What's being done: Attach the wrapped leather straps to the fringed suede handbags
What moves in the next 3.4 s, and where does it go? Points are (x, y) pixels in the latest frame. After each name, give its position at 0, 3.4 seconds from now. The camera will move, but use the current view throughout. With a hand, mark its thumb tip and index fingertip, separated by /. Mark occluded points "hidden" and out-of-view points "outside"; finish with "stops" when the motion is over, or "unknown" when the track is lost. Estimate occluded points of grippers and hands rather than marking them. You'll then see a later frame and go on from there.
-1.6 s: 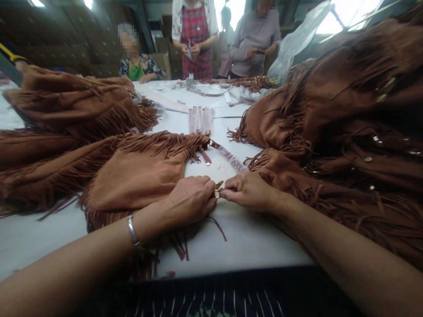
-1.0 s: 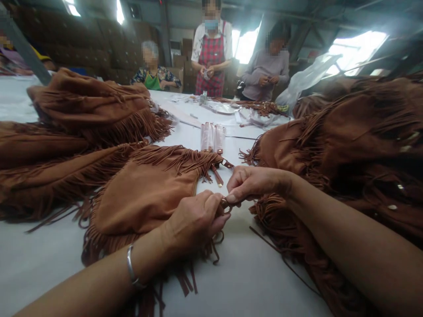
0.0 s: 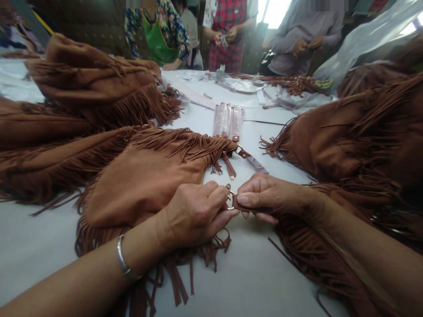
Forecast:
right hand: (237, 200)/(247, 216) (225, 203)/(234, 211)

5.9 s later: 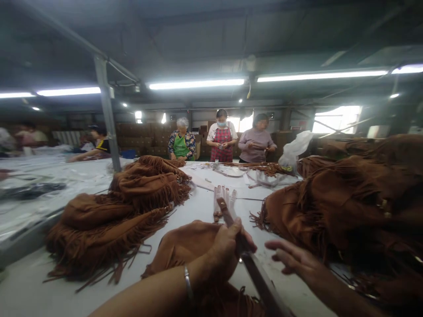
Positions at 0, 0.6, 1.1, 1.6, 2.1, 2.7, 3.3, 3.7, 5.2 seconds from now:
brown fringed suede handbag: (188, 255) (188, 255) (190, 260) (197, 260) (202, 261) (204, 285) (197, 273) (201, 278) (201, 285)
plastic-wrapped leather strap: (252, 264) (259, 229) (239, 239) (247, 248) (256, 246) (262, 263) (257, 266) (253, 272) (263, 266)
left hand: (244, 216)/(245, 232) (238, 227)/(238, 237) (231, 224)/(226, 233) unknown
right hand: (274, 248)/(263, 249) (232, 204)/(227, 205) (226, 232)/(226, 243) (240, 236)/(241, 249) (251, 230)/(248, 239) (250, 229)/(247, 240) (236, 235)/(240, 243) (235, 235)/(236, 246) (243, 251)/(250, 263)

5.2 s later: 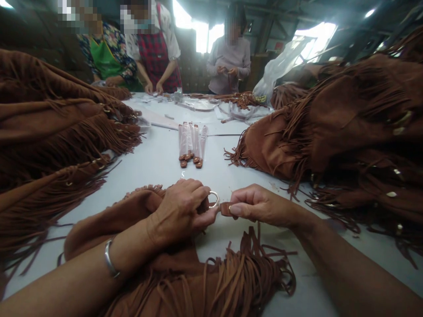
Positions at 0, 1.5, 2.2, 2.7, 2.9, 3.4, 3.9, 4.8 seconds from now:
brown fringed suede handbag: (165, 269) (164, 271) (165, 276) (165, 278) (167, 271) (166, 273) stops
plastic-wrapped leather strap: (261, 222) (259, 228) (261, 228) (267, 239) (265, 226) (289, 241) (296, 235) (298, 231)
left hand: (215, 206)/(204, 206) (210, 206)/(204, 208) (215, 211)/(206, 209) (218, 223)/(208, 214) (216, 211)/(205, 210) (211, 214)/(205, 215) (213, 209)/(205, 208) (221, 229)/(214, 207)
right hand: (230, 209)/(238, 217) (221, 200)/(230, 210) (223, 202)/(232, 212) (219, 205)/(230, 212) (221, 201)/(234, 211) (213, 212)/(225, 221) (218, 203)/(225, 215) (222, 200)/(228, 213)

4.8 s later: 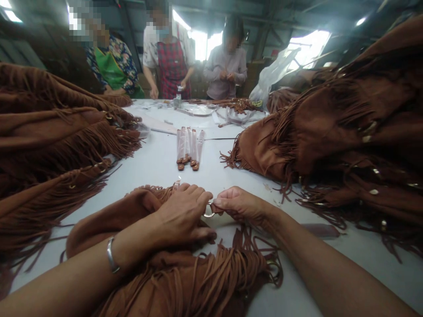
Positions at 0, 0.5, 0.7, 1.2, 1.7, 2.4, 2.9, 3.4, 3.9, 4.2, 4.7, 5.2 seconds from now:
brown fringed suede handbag: (159, 264) (169, 252) (176, 250) (163, 255) (163, 255) (169, 250) (155, 216) (145, 204) (141, 206) (143, 205) (140, 204) (141, 202)
plastic-wrapped leather strap: (281, 225) (256, 199) (263, 201) (279, 222) (299, 232) (283, 201) (273, 195) (251, 194) (237, 189) (240, 192) (240, 196) (243, 196)
left hand: (214, 226)/(208, 205) (208, 192)/(203, 194) (217, 190)/(210, 191) (307, 264)/(277, 232) (325, 273)/(297, 268) outside (253, 271)/(251, 249) (237, 236)/(233, 225) (229, 229)/(226, 214) (234, 244)/(240, 234) (231, 244)/(226, 233) (232, 249)/(228, 235)
right hand: (214, 198)/(220, 210) (262, 216)/(260, 201) (278, 221)/(282, 220) (272, 213)/(271, 208) (285, 201)/(277, 179) (250, 209)/(254, 213) (267, 206)/(264, 212) (250, 213)/(244, 222) (233, 212)/(236, 221) (235, 217)/(239, 224) (237, 221)/(241, 229) (240, 234)/(242, 236)

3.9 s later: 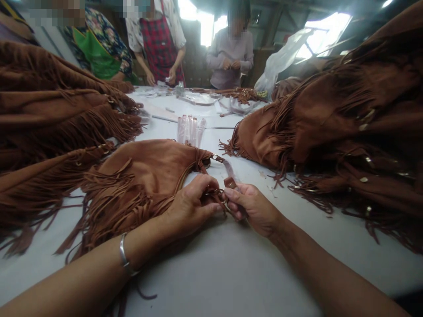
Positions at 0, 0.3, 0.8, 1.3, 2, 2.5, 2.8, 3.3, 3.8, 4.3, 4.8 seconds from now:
plastic-wrapped leather strap: (229, 169) (232, 172) (232, 175) (235, 175) (234, 169) (236, 168) (236, 172) (237, 171) (240, 178) (242, 177) (243, 180)
left hand: (220, 204)/(219, 191) (223, 215)/(229, 208) (222, 217)/(218, 208) (222, 221)/(219, 209) (221, 213)/(214, 204) (220, 214)/(221, 200) (218, 207)/(218, 187) (221, 207)/(223, 187) (223, 214)/(230, 194) (222, 214)/(230, 195) (223, 216)/(231, 198)
right hand: (224, 188)/(227, 197) (226, 192)/(230, 201) (227, 196)/(231, 204) (229, 206)/(231, 210) (227, 203)/(229, 204) (231, 210)/(233, 207) (227, 205)/(226, 204) (226, 198)/(230, 202) (235, 189)/(235, 203) (234, 189)/(234, 207) (235, 188)/(234, 207)

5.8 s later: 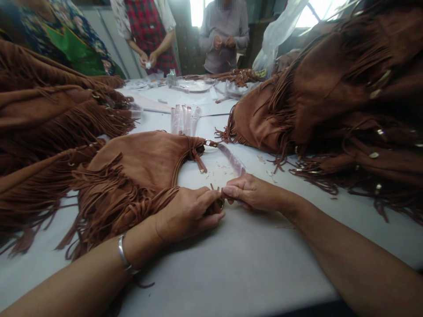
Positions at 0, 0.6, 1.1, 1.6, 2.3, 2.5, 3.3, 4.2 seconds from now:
brown fringed suede handbag: (135, 172) (136, 174) (136, 173) (135, 173) (125, 178) (126, 178) (125, 178) (128, 180)
plastic-wrapped leather strap: (238, 167) (245, 167) (242, 168) (240, 166) (232, 168) (233, 170) (228, 173) (227, 177)
left hand: (220, 214)/(222, 203) (207, 207)/(203, 205) (211, 214)/(209, 203) (210, 216)/(210, 201) (210, 225)/(214, 204) (210, 227)/(212, 206) (214, 221)/(211, 207) (218, 234)/(214, 217)
right hand: (221, 190)/(235, 204) (224, 188)/(230, 202) (222, 188)/(230, 202) (219, 190)/(229, 203) (214, 198)/(230, 208) (213, 203)/(232, 211) (216, 211)/(234, 223) (219, 228)/(240, 234)

